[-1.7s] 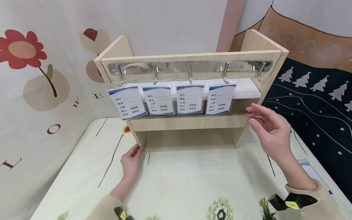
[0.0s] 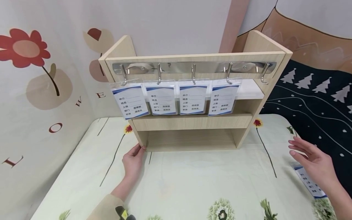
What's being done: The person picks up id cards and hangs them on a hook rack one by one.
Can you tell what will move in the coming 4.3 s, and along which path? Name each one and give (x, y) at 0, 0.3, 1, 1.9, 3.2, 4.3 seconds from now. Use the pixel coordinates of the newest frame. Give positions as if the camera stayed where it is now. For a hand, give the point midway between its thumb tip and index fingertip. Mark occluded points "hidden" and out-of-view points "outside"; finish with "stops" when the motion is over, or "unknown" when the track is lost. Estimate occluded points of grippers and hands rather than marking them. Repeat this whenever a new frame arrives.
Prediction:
right hand: (288, 144) (288, 149) (295, 155) (301, 164) (303, 165) (306, 164)

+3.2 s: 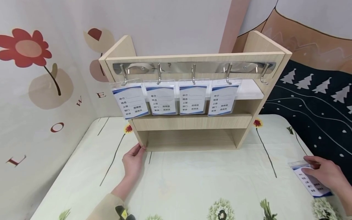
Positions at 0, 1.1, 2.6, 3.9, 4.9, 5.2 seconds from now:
blue and white ID card in clear sleeve: (311, 179) (310, 180) (298, 174) (289, 161) (281, 149) (275, 144)
right hand: (303, 165) (306, 164) (292, 156) (284, 140) (282, 127) (278, 123)

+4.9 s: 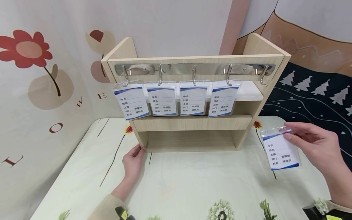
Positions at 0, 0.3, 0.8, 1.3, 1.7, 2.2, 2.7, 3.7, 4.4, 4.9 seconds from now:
blue and white ID card in clear sleeve: (280, 149) (274, 144) (265, 127) (264, 116) (263, 109) (261, 107) (261, 105) (265, 110) (269, 111) (263, 109)
right hand: (281, 128) (278, 124) (273, 111) (275, 99) (276, 91) (275, 88) (274, 86) (272, 86) (271, 86) (268, 85)

